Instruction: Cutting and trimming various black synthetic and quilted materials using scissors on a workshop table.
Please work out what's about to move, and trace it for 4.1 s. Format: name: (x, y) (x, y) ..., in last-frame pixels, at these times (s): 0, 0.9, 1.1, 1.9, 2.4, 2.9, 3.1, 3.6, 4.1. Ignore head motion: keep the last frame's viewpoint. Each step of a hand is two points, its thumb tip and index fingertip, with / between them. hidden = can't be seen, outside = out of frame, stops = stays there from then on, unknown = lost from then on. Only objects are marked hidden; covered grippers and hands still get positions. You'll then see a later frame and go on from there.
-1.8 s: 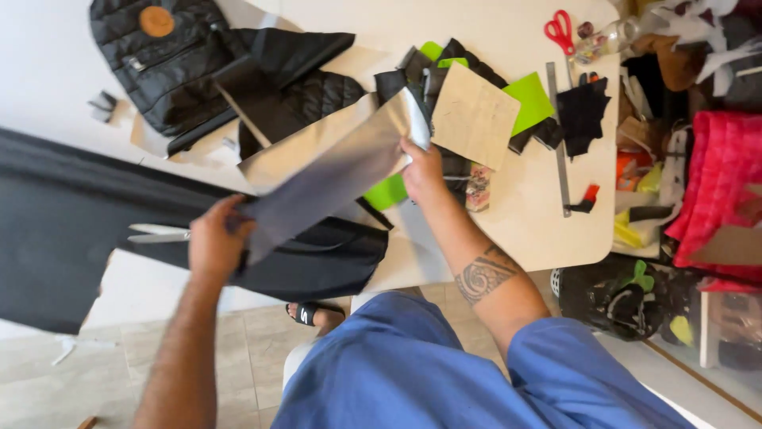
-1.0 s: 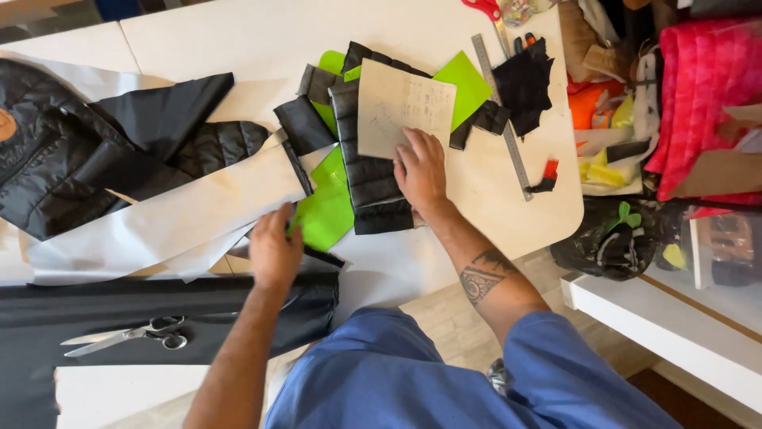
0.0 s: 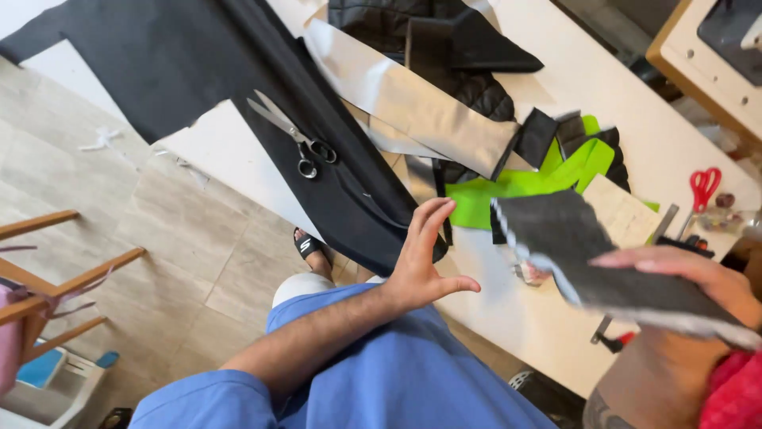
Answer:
black quilted fabric strip: (607, 268) (311, 162) (304, 167) (309, 176) (307, 177) (263, 192) (262, 197) (251, 191) (270, 192)
roll of black synthetic fabric: (256, 77) (256, 77) (329, 92) (320, 99) (317, 102) (297, 112) (279, 116) (250, 77) (250, 77)
large metal tailor's scissors: (295, 135) (295, 135) (295, 135) (295, 135) (295, 135) (295, 135) (295, 135) (263, 130) (455, 115)
left hand: (478, 291)/(453, 204) (329, 230)/(325, 234) (316, 208)/(313, 216) (337, 219)/(327, 221) (340, 213)/(307, 209) (295, 232)/(253, 226) (293, 237)/(254, 227) (299, 244)/(257, 230) (301, 239)/(292, 234)
right hand: (694, 306)/(639, 260) (255, 78)/(265, 64) (327, 152)/(330, 127) (363, 197)/(390, 159) (363, 201)/(387, 163) (349, 206)/(373, 170) (340, 199)/(340, 167) (277, 135)/(282, 118) (452, 139)/(462, 126)

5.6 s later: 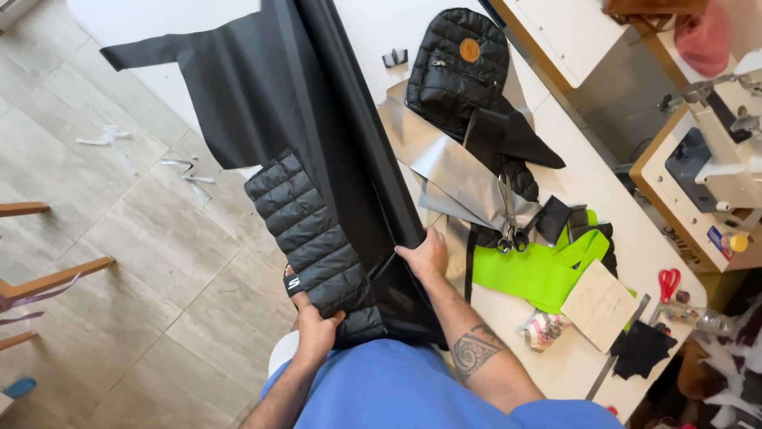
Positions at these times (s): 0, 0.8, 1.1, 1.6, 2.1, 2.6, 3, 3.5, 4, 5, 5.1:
black quilted fabric strip: (312, 244) (279, 232) (264, 240) (308, 258) (283, 253) (364, 196) (382, 157) (352, 191) (362, 207) stops
roll of black synthetic fabric: (327, 119) (333, 161) (333, 158) (354, 167) (363, 173) (397, 165) (393, 250) (392, 167) (398, 174) (412, 205) (410, 202)
left hand: (342, 311)/(284, 270) (304, 276)/(299, 275) (289, 275)/(284, 272) (321, 267)/(299, 266) (307, 273)/(284, 249) (374, 208)/(338, 178) (376, 160)/(345, 118) (374, 225)/(362, 218) (353, 280)/(326, 253) (354, 319)/(349, 319) (353, 319)/(348, 320)
right hand: (396, 247)/(425, 230) (398, 271)/(426, 251) (388, 279)/(417, 258) (429, 246)/(458, 231) (422, 248)/(450, 226) (423, 246)/(451, 223) (423, 243)/(451, 222) (425, 246)/(452, 225) (426, 249)/(454, 226) (396, 302)/(394, 298) (387, 297)/(386, 294)

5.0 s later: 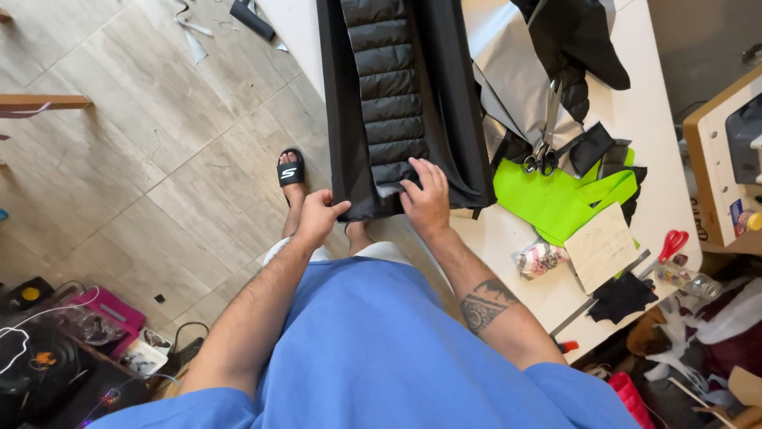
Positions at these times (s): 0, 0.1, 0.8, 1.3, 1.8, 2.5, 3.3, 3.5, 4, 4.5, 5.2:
black quilted fabric strip: (388, 86) (386, 80) (368, 56) (360, 59) (364, 110) (322, 119) (322, 139) (317, 146) (327, 144) (353, 149) (357, 113)
roll of black synthetic fabric: (443, 83) (442, 79) (432, 22) (423, 1) outside outside outside outside (371, 13) (382, 26) (384, 22)
left hand: (350, 201)/(345, 200) (348, 201)/(343, 201) (360, 153)/(344, 152) (366, 148)/(354, 146) (387, 175)/(374, 169) (352, 164)/(341, 159) (347, 178)/(332, 171) (334, 181)/(321, 177) (341, 179)/(331, 174) (360, 193)/(354, 185) (360, 208)/(355, 206)
right hand: (402, 187)/(401, 180) (393, 179)/(393, 175) (467, 175)/(498, 151) (448, 155)/(474, 139) (499, 160)/(457, 153) (453, 167)/(485, 146) (434, 120)/(455, 117) (421, 77)/(457, 51) (377, 122)/(392, 98) (352, 124)/(352, 115) (415, 117)/(417, 103)

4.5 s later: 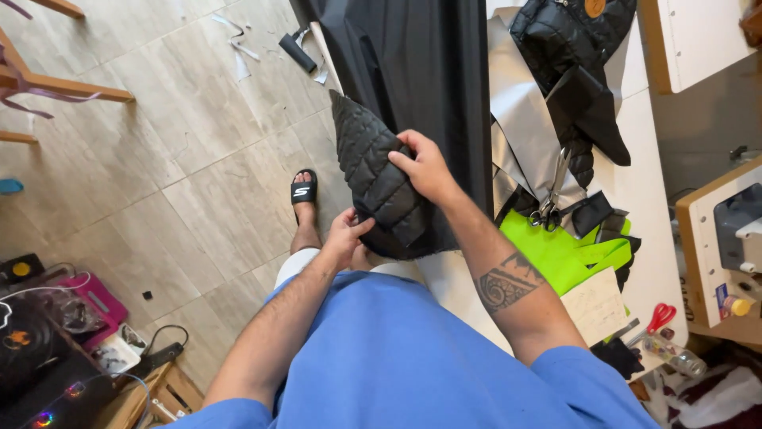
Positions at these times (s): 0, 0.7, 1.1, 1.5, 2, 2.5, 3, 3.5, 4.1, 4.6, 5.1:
black quilted fabric strip: (379, 176) (387, 147) (389, 139) (390, 133) (388, 151) (384, 156) (382, 156) (374, 129) (382, 141) (381, 149) (381, 149)
roll of black synthetic fabric: (423, 77) (424, 74) (404, 117) (453, 105) (450, 131) (445, 149) (446, 154) (439, 136) (444, 148) (445, 185) (440, 187)
large metal tailor's scissors: (552, 194) (552, 194) (552, 194) (552, 194) (552, 194) (552, 194) (552, 194) (552, 194) (559, 199) (564, 247) (406, 292)
left hand: (377, 217)/(372, 209) (372, 232)/(368, 230) (371, 233)/(370, 230) (371, 236)/(369, 230) (368, 237)/(367, 232) (365, 248)/(366, 236) (366, 229)/(358, 230) (371, 227)/(366, 224) (386, 221)/(378, 204) (382, 215)/(367, 198) (384, 221)/(371, 223)
right hand: (386, 154)/(387, 147) (447, 156)/(450, 145) unknown

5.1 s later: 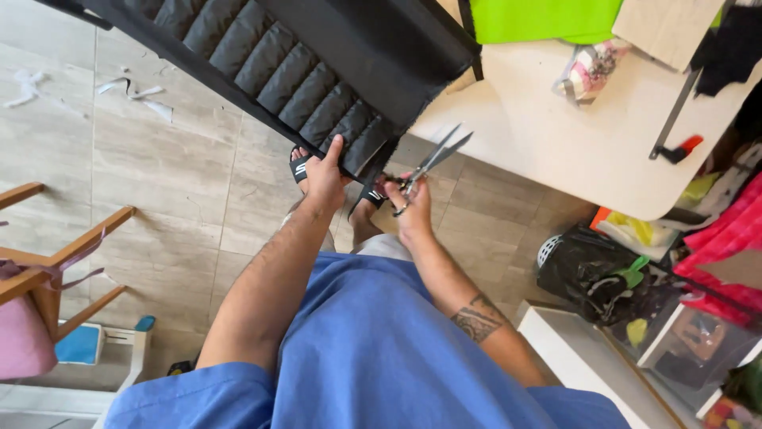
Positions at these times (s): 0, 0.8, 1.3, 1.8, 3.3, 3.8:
black quilted fabric strip: (264, 66) (226, 30) (231, 31) (244, 43) (252, 48) (252, 49)
roll of black synthetic fabric: (357, 42) (305, 8) (312, 16) (323, 33) stops
large metal tailor's scissors: (419, 174) (401, 184) (349, 234) (344, 211) (366, 182) (380, 167)
left hand: (337, 132)/(335, 143) (363, 150)/(338, 150) (367, 154)/(334, 141) (364, 154)/(333, 149) (356, 156)/(336, 148) (354, 160)/(336, 149)
right hand: (389, 178)/(407, 172) (367, 189)/(388, 187) (328, 239)/(334, 236) (318, 220)/(324, 224) (344, 194)/(347, 194) (354, 181)/(357, 182)

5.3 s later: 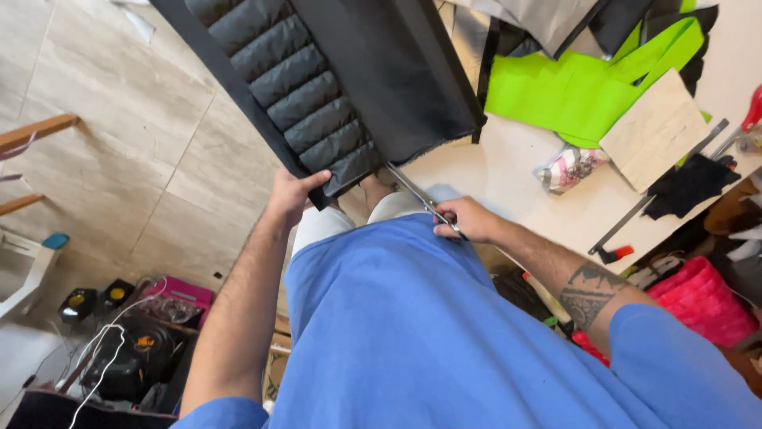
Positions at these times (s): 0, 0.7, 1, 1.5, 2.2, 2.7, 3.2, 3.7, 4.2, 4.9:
black quilted fabric strip: (286, 81) (285, 80) (284, 81) (283, 82) (278, 76) (255, 62) (263, 55) (255, 37) (244, 8) (225, 18)
roll of black synthetic fabric: (375, 60) (377, 57) (370, 55) (374, 51) (360, 33) (343, 9) outside outside outside outside
large metal tailor's scissors: (426, 203) (401, 179) (401, 182) (388, 163) (370, 139) (354, 111) (333, 76) outside outside outside
left hand: (336, 167)/(323, 157) (333, 173)/(322, 162) (329, 172)/(318, 162) (325, 171)/(315, 159) (321, 172)/(305, 149) (313, 167)/(298, 141) (321, 176)/(310, 156) (322, 175)/(313, 159) (323, 182)/(314, 161) (306, 177)/(301, 167)
right hand: (435, 233)/(435, 226) (403, 210)/(404, 203) (402, 212)/(406, 206) (392, 192)/(394, 187) (373, 171)/(379, 168) (355, 143)/(361, 142) (334, 112)/(343, 113) (271, 22)/(284, 29) outside (232, 13)/outside

